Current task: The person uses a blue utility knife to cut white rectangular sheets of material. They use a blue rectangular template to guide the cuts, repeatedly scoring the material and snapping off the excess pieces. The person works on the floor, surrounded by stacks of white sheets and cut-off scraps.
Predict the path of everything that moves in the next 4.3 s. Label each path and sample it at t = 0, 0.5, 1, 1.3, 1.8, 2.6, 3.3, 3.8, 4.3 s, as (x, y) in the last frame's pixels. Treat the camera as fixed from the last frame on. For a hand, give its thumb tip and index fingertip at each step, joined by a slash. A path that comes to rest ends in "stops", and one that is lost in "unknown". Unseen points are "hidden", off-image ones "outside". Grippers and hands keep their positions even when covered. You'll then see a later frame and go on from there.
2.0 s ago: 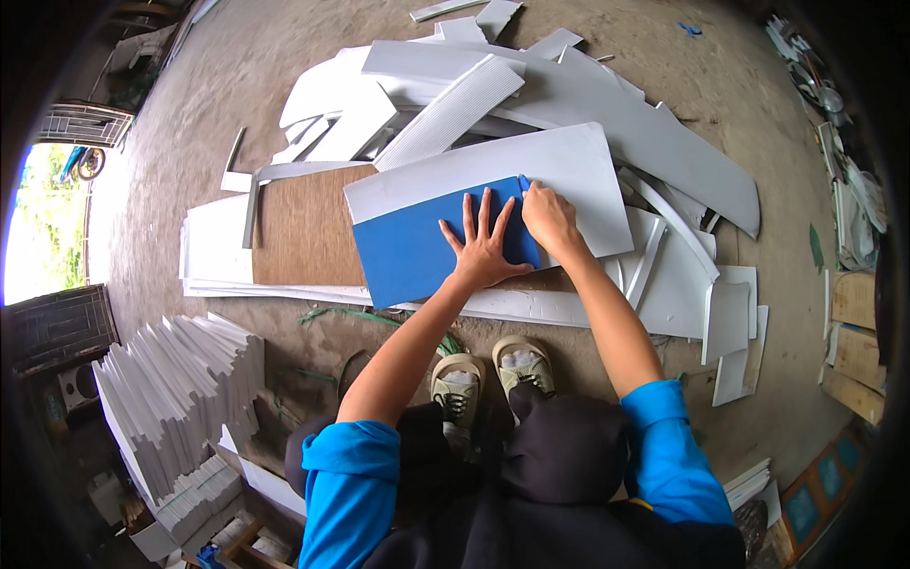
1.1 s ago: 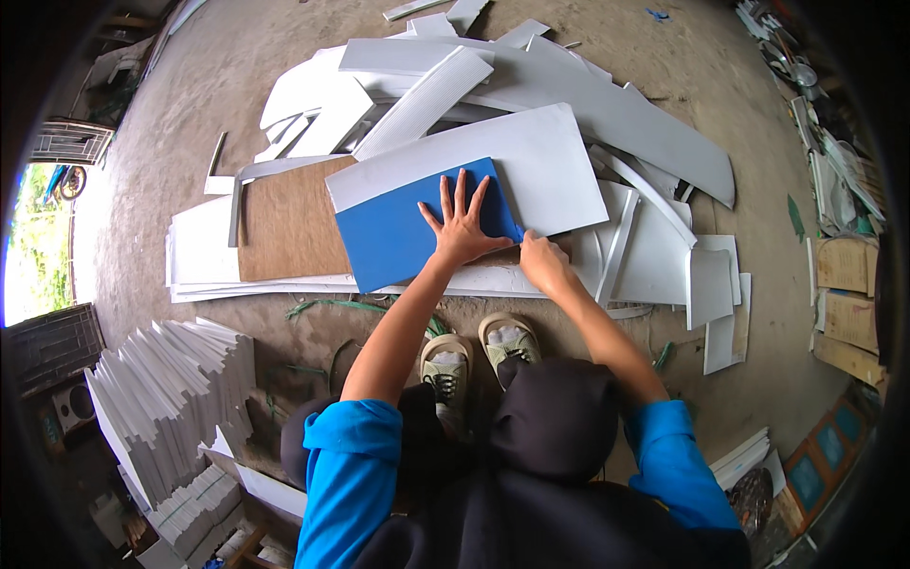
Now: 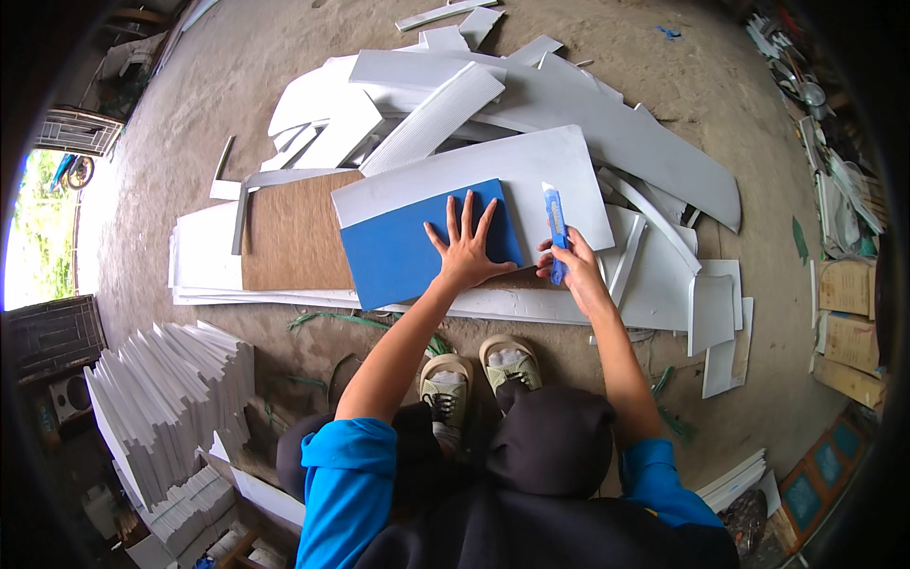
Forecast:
blue utility knife: (556, 230) (543, 217) (538, 225) (543, 226) (558, 220) (538, 225) (510, 192) (506, 187) (518, 230)
right hand: (554, 245)/(549, 231) (546, 241)/(536, 236) (540, 245)/(533, 249) (545, 244)/(536, 235) (567, 227)/(548, 230) (537, 227)/(533, 237) (511, 207)/(522, 198) (506, 198)/(516, 198) (521, 243)/(528, 243)

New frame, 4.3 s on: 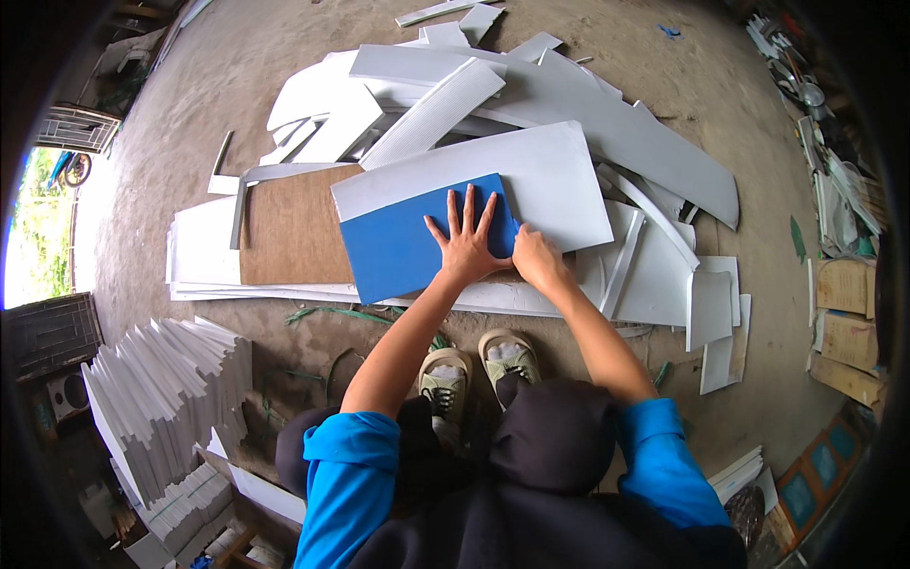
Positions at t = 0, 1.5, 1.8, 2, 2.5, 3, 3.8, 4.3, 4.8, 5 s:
blue utility knife: (518, 225) (535, 218) (528, 185) (521, 139) (548, 198) (532, 251) (509, 186) (491, 184) (514, 244) (525, 261)
blue rectangular template: hidden (428, 216) (423, 207) (426, 205) (422, 236) (429, 230) (429, 222) (424, 234) stops
white rectangular sheet: (479, 171) (479, 171) (479, 171) (517, 209) (511, 225) (511, 214) stops
right hand: (521, 238)/(528, 239) (531, 215)/(521, 215) (523, 183)/(518, 183) (517, 140)/(519, 139) (543, 200)/(534, 201) (530, 249)/(518, 238) (510, 199)/(519, 189) (501, 200)/(506, 185) (521, 257)/(526, 250) (530, 269)/(537, 265)

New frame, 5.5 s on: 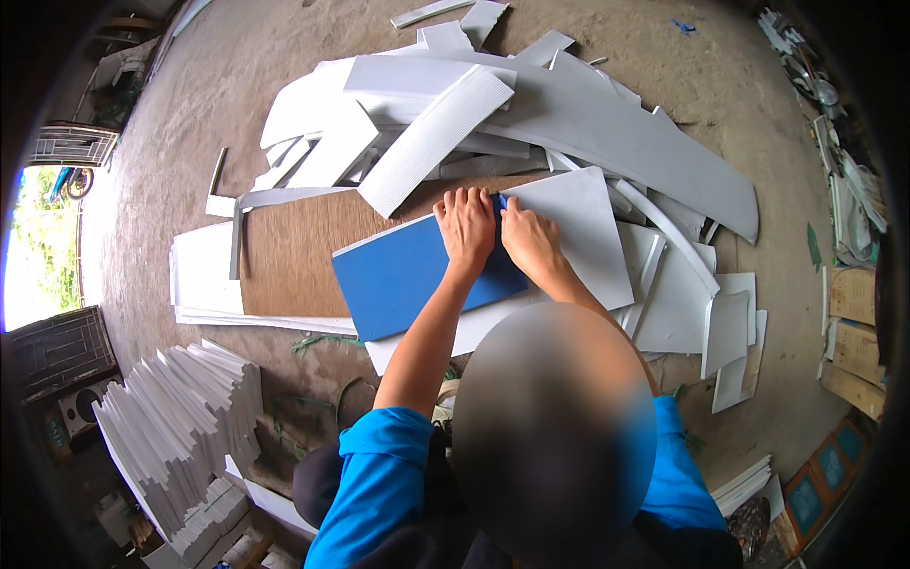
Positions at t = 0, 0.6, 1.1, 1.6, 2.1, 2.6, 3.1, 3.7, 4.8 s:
blue utility knife: (502, 202) (541, 312) (504, 204) (526, 262) (550, 338) (554, 235) (557, 233) (609, 221) (618, 154)
blue rectangular template: (428, 266) (430, 262) (429, 269) (430, 264) (427, 259) (393, 250) (329, 231) stops
white rectangular sheet: (519, 270) (519, 270) (519, 270) (519, 270) (519, 270) (519, 270) (519, 270) (494, 312) (439, 260)
left hand: (483, 192)/(476, 197) (485, 190)/(477, 194) (481, 191)/(477, 194) (485, 188)/(478, 194) (483, 190)/(477, 190) (493, 265)/(493, 224) (467, 227)/(462, 192) (505, 218)/(494, 203) (569, 244)/(553, 220)
right hand: (507, 213)/(516, 213) (547, 326)/(555, 322) (508, 215)/(518, 211) (527, 271)/(536, 268) (554, 345)/(562, 339) (549, 232)/(553, 234) (551, 231)/(557, 236) (607, 214)/(605, 214) (613, 160)/(593, 145)

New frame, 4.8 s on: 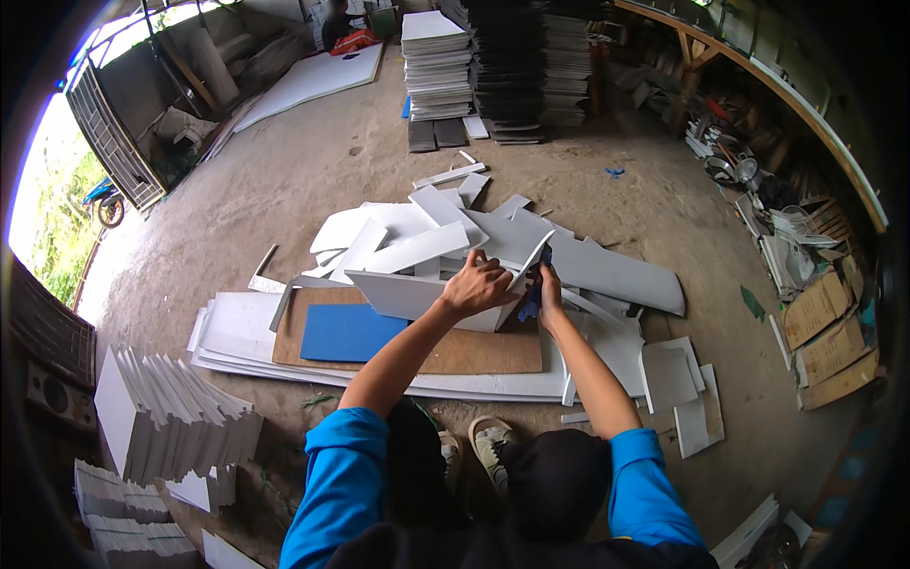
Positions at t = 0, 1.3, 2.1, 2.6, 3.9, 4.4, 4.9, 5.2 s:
blue utility knife: (546, 260) (538, 264) (574, 286) (549, 287) (531, 293) stops
white rectangular sheet: (441, 296) (460, 310) (490, 303) (487, 310) (487, 315) (491, 316) (492, 311) (491, 305)
left hand: (512, 299)/(502, 285) (508, 293)/(497, 277) (518, 273)/(513, 262) (509, 280)/(506, 266) (516, 287)/(510, 276) (518, 293)/(510, 282) (527, 283)/(520, 277) (524, 283)/(520, 276)
right hand: (541, 262)/(532, 260) (528, 260)/(528, 258) (575, 295)/(573, 285) (552, 304)/(560, 298) (538, 315)/(544, 310) (537, 319)/(545, 310) (528, 309)/(536, 304) (529, 312)/(537, 313)

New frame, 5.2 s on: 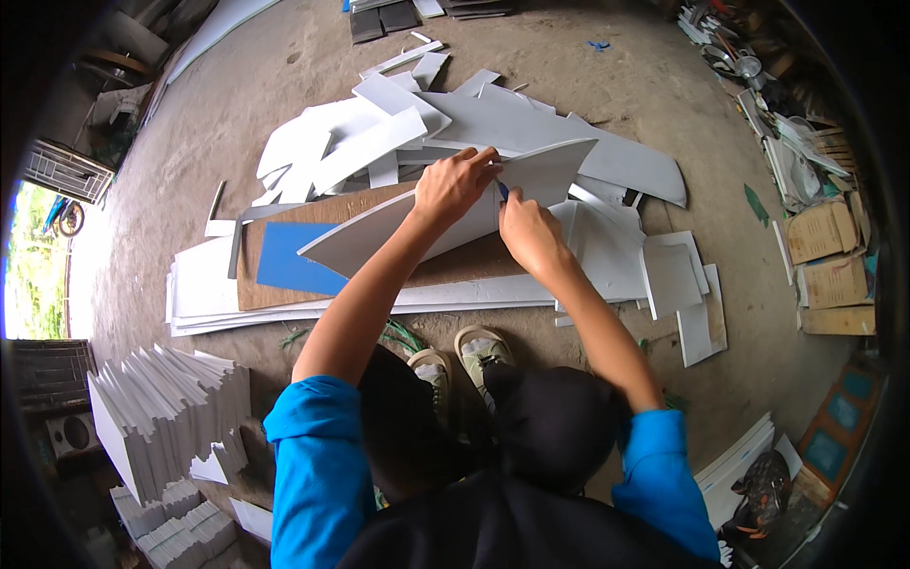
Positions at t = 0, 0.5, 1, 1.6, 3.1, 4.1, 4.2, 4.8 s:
blue utility knife: (503, 191) (498, 190) (503, 205) (497, 208) (530, 241) (459, 255) (459, 256) (545, 226)
blue rectangular template: (304, 257) (304, 257) (304, 257) (304, 257) (304, 257) (311, 254) (311, 255) (372, 254)
white rectangular sheet: (449, 216) (453, 218) (458, 222) (453, 217) (405, 211) stops
left hand: (497, 173)/(492, 164) (499, 174)/(491, 162) (507, 185)/(499, 167) (495, 187)/(485, 174) (365, 233)/(329, 199) (361, 283)/(364, 289) (359, 283)/(362, 290) (287, 287)/(299, 276)
right hand: (507, 208)/(518, 208) (503, 200)/(510, 202) (509, 217)/(515, 219) (499, 218)/(506, 219) (524, 244)/(528, 248) (456, 266)/(459, 261) (456, 266)/(459, 261) (538, 223)/(559, 211)

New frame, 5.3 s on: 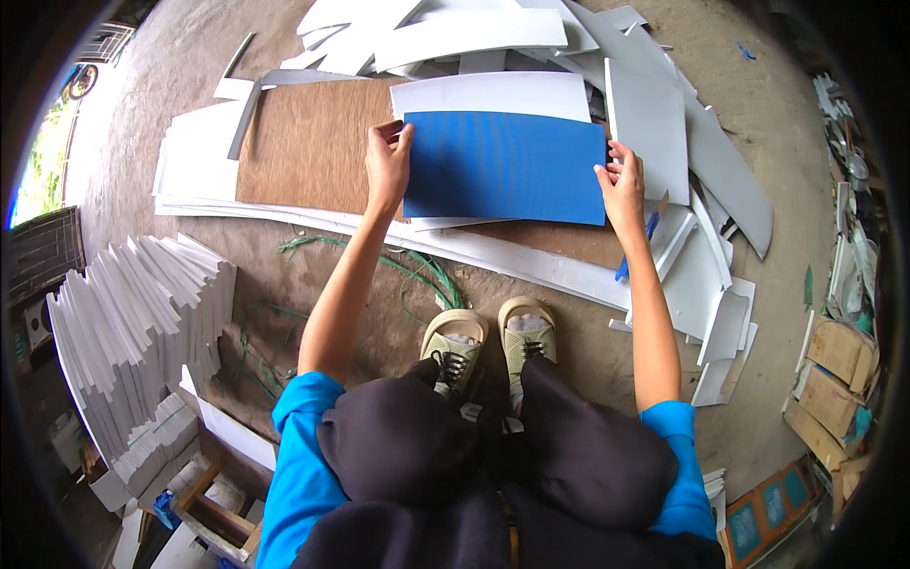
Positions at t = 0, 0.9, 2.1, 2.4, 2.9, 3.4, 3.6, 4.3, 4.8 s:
blue rectangular template: (505, 166) (498, 167) (505, 172) (506, 169) (501, 166) (493, 123) (411, 126) (464, 192) (462, 191)
white rectangular sheet: (495, 102) (487, 110) (509, 131) (513, 124) (508, 123) (564, 71) (529, 107) (570, 198) (544, 202)
left hand: (405, 129)/(391, 129) (412, 189)/(392, 169) (418, 182)/(376, 141) (419, 176)/(380, 138) (416, 174)/(380, 139) (398, 124)/(373, 63) (407, 99)/(430, 35) (411, 176)/(320, 116) (441, 190)/(410, 155)
right hand: (600, 168)/(613, 143) (590, 154)/(601, 133) (585, 181)/(619, 151) (588, 176)/(628, 149) (586, 173)/(622, 148) (685, 155)/(730, 147) (689, 135)/(757, 110) (559, 154)/(570, 107) (530, 121)/(543, 88)

